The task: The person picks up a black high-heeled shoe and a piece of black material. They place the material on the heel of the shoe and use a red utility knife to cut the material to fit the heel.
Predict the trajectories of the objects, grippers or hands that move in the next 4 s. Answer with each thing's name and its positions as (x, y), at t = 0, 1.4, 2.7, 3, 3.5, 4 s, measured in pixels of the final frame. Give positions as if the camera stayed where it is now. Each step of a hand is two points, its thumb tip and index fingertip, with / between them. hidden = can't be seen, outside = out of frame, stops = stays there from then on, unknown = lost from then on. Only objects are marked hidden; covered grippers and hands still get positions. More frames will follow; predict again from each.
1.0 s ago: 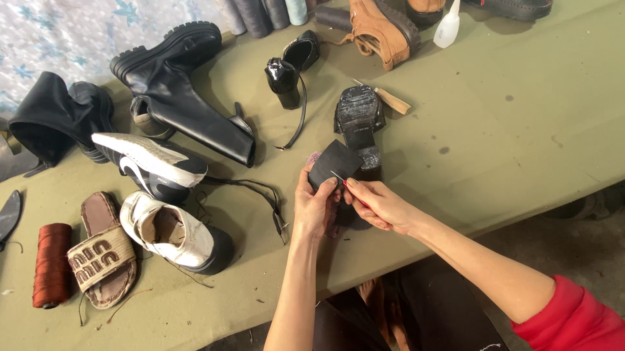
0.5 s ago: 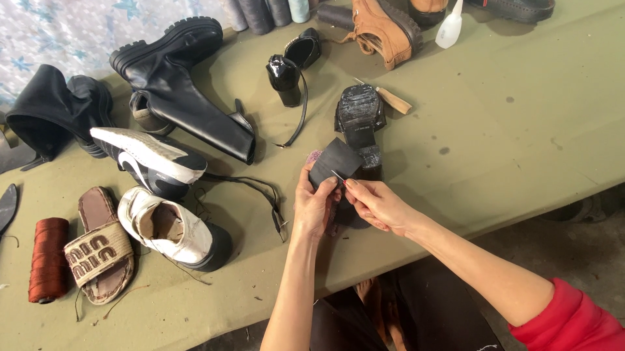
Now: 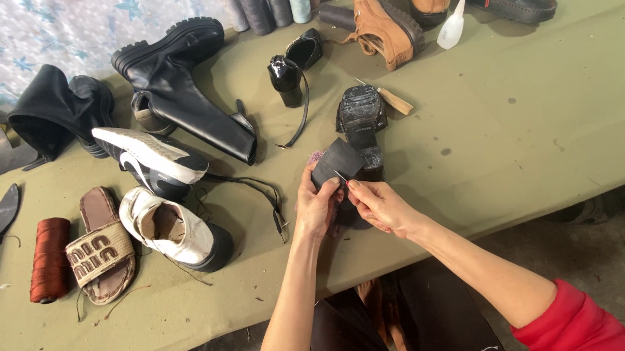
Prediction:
black piece of material: (338, 162) (345, 167) (335, 165) (330, 165) (326, 164) (310, 161)
left hand: (339, 180)/(328, 165) (332, 177)/(331, 171) (322, 177)/(322, 178) (324, 172)/(323, 173) (323, 172)/(314, 160) (305, 169)/(294, 158)
right hand: (352, 181)/(356, 206) (352, 180)/(356, 206) (348, 184)/(346, 203) stops

